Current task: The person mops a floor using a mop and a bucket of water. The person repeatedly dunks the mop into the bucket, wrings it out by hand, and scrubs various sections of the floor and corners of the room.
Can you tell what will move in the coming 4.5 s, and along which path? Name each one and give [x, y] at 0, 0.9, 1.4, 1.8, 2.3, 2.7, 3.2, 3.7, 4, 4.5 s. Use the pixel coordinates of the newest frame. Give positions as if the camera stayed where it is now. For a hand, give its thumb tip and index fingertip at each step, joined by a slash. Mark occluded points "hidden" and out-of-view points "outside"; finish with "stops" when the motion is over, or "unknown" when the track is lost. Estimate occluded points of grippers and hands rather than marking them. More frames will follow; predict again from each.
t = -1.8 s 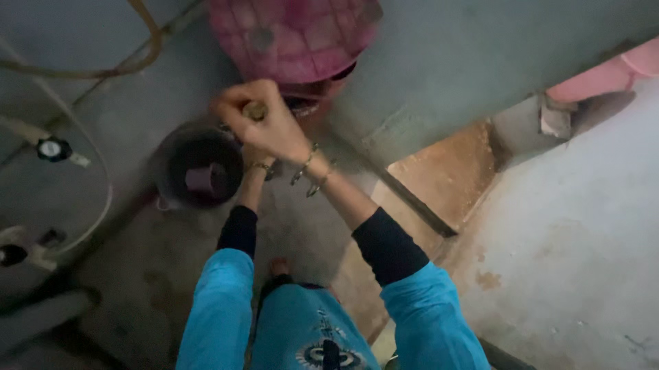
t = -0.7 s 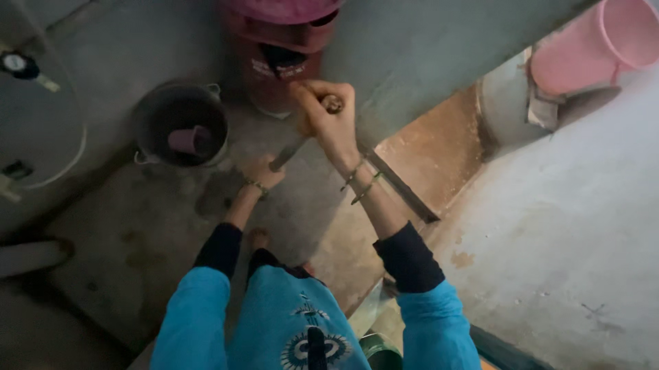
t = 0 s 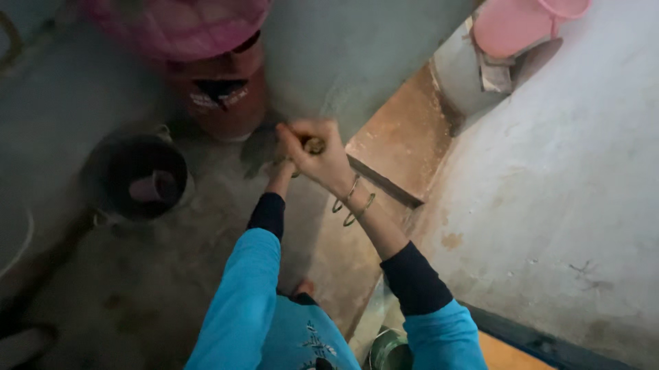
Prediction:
long-handled string mop: [286, 154] [243, 212] [287, 185] [307, 169] [322, 181] [281, 213] [315, 194] [331, 174] [348, 178] [308, 217]
left hand: [315, 136]/[313, 132] [246, 226]/[237, 216] [292, 180]/[285, 181] [328, 161]/[320, 163] [311, 191]/[300, 186] [271, 227]/[264, 215] [305, 198]/[298, 194] [341, 171]/[335, 172] [342, 180]/[335, 179] [294, 228]/[288, 222]
right hand: [281, 130]/[292, 146] [274, 147]/[288, 169] [297, 153]/[301, 171] [319, 162]/[321, 174] [380, 124]/[377, 154] [333, 144]/[335, 168] [355, 142]/[360, 172] [359, 167]/[366, 186] [389, 151]/[381, 157] [369, 157]/[360, 166]

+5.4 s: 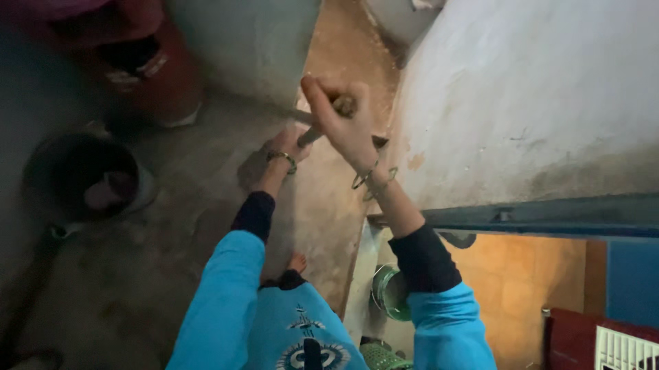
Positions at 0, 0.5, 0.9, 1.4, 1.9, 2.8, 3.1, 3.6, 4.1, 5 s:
long-handled string mop: [305, 140] [332, 149] [326, 176] [293, 217] [339, 191] [366, 196] [328, 224] [332, 230] [382, 203] [373, 212]
left hand: [309, 141]/[306, 142] [338, 153]/[334, 148] [324, 190]/[315, 189] [288, 228]/[278, 225] [332, 191]/[331, 189] [356, 200]/[349, 193] [315, 235]/[308, 231] [320, 233]/[317, 226] [390, 195]/[388, 195] [355, 221]/[355, 211]
right hand: [306, 80]/[310, 108] [348, 105]/[349, 130] [382, 97]/[380, 123] [337, 143]/[345, 166] [376, 147]/[377, 179] [437, 148]/[427, 176] [401, 162]/[396, 185] [399, 169]/[401, 193] [418, 195]/[416, 215] [465, 162]/[456, 192]

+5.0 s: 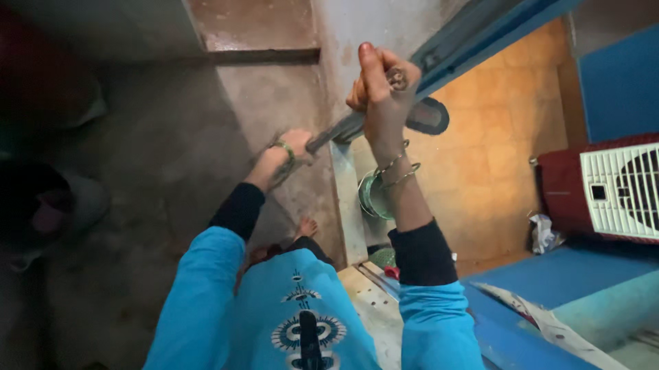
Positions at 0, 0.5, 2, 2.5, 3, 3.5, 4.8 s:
long-handled string mop: [316, 143] [225, 186] [332, 164] [203, 152] [135, 136] [124, 96] [18, 85]
left hand: [313, 160]/[310, 150] [232, 197]/[224, 192] [342, 167]/[335, 163] [226, 147]/[225, 147] [177, 122]/[174, 129] [168, 88]/[168, 99] [89, 87]/[88, 98]
right hand: [369, 46]/[373, 86] [248, 113]/[255, 139] [375, 112]/[390, 143] [175, 111]/[197, 132] [69, 113]/[112, 127] [38, 4]/[71, 26] outside

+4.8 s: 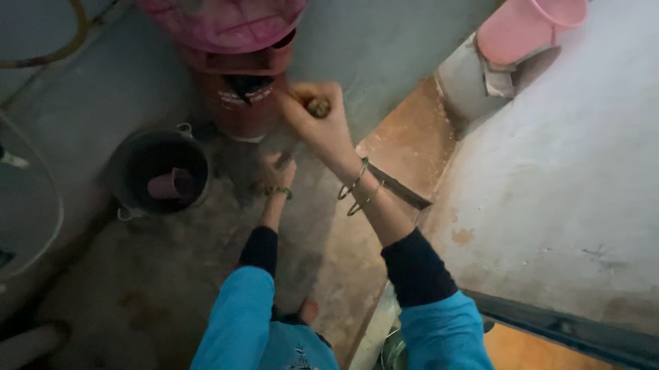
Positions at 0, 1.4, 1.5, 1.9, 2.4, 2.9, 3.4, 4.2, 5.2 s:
long-handled string mop: [283, 159] [296, 107] [309, 111] [377, 163] [410, 183] [349, 126] [340, 123] [433, 202] [306, 120]
left hand: [287, 156]/[282, 165] [300, 116]/[296, 117] [309, 118]/[306, 117] [379, 160]/[378, 176] [404, 190]/[394, 185] [337, 138]/[335, 133] [326, 133]/[325, 128] [415, 210]/[411, 205] [297, 132]/[293, 129]
right hand: [284, 95]/[290, 110] [317, 61]/[325, 70] [339, 73]/[350, 73] [422, 129]/[429, 156] [491, 149]/[483, 177] [428, 92]/[417, 110] [419, 89]/[415, 110] [508, 184]/[500, 207] [361, 92]/[359, 118]

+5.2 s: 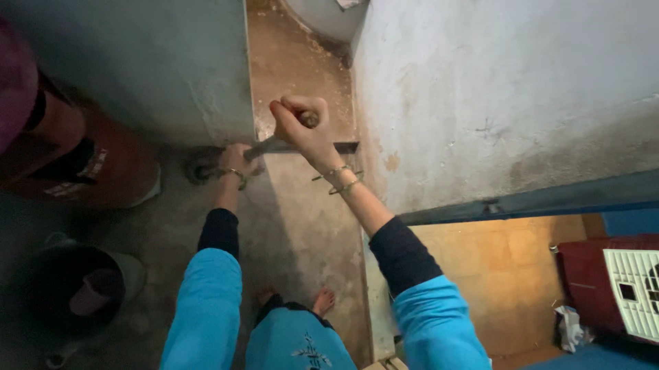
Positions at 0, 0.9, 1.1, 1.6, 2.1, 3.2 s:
long-handled string mop: [253, 152] [425, 153] [433, 157] [341, 154] [237, 165] [403, 165]
left hand: [256, 158]/[251, 158] [410, 158]/[409, 155] [419, 163]/[414, 161] [329, 161]/[322, 155] [236, 169]/[235, 169] [398, 172]/[399, 170]
right hand: [275, 104]/[293, 129] [489, 114]/[505, 143] [504, 111]/[519, 141] [405, 102]/[419, 128] [264, 133]/[283, 151] [433, 131]/[452, 153]

